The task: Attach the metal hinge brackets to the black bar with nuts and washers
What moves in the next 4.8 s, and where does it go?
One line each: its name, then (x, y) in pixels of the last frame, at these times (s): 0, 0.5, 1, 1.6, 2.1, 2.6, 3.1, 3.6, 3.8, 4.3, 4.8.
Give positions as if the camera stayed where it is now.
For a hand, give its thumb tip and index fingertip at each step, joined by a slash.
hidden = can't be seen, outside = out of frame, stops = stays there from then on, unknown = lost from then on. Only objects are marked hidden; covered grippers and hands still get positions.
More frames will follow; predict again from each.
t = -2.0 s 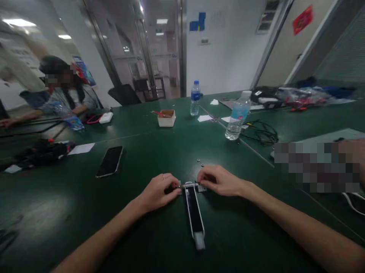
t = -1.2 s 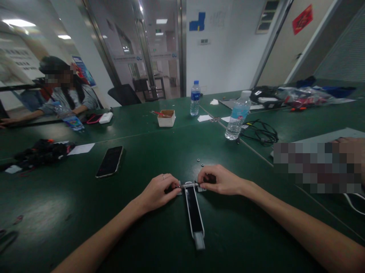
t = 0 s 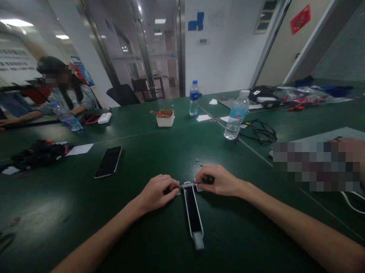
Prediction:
small metal nut: (201, 165) (201, 165) (201, 165) (201, 165) (201, 164) (197, 180) hidden hidden hidden hidden hidden
right hand: (200, 188)/(198, 184) (199, 187)/(196, 184) (199, 187)/(195, 184) (199, 188)/(197, 181) (204, 168)/(200, 164) (199, 182)/(198, 181) (200, 186)/(198, 183) (200, 186)/(198, 184) (199, 185)/(197, 184) (199, 182)/(198, 183) (199, 186)/(198, 184)

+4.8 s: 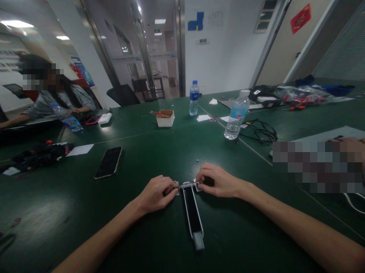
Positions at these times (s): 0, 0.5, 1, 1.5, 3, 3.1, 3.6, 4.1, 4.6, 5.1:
right hand: (200, 187)/(198, 185) (200, 188)/(199, 184) (199, 187)/(200, 185) (199, 186)/(200, 186) (200, 181)/(198, 184) (201, 180)/(198, 183) (202, 182)/(198, 184) (201, 183)/(199, 184) (200, 187)/(198, 184) (199, 177)/(195, 171)

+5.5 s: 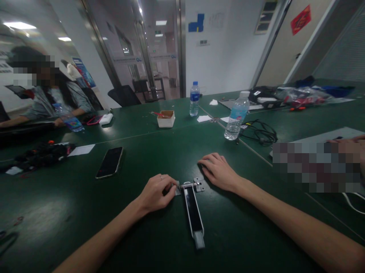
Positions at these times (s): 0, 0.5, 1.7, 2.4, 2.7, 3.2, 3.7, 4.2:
left hand: (174, 188)/(177, 188) (174, 185)/(176, 185) (187, 196)/(188, 193) (175, 191)/(177, 187) stops
right hand: (203, 168)/(198, 164) (204, 166)/(204, 168) (189, 190)/(187, 194) (200, 186)/(199, 186) stops

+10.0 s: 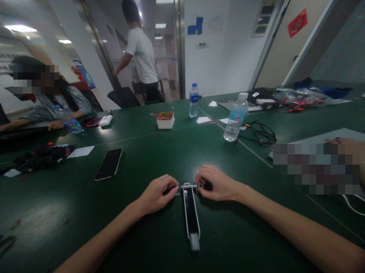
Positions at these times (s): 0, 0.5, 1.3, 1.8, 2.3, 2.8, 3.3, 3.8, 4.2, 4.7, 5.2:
black bar with white frame and metal hinge brackets: (191, 213) (192, 213) (205, 135) (209, 131) (209, 131) (209, 131) (209, 131) (208, 131) (208, 131) (203, 132) (203, 132)
right hand: (201, 189)/(199, 187) (182, 199)/(180, 182) (205, 137)/(201, 134) (208, 132)/(205, 127) (208, 133)/(206, 127) (208, 133)/(206, 127) (208, 133)/(206, 127) (207, 133)/(206, 128) (207, 132)/(205, 129) (199, 132)/(205, 125) unknown

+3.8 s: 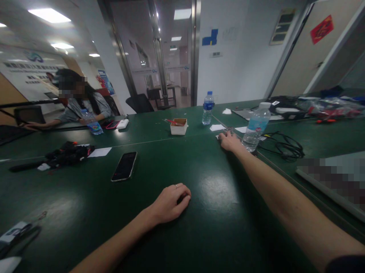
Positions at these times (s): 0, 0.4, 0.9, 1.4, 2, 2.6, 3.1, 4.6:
right hand: (222, 140)/(220, 136) (221, 139)/(219, 136) (213, 139)/(219, 133) unknown

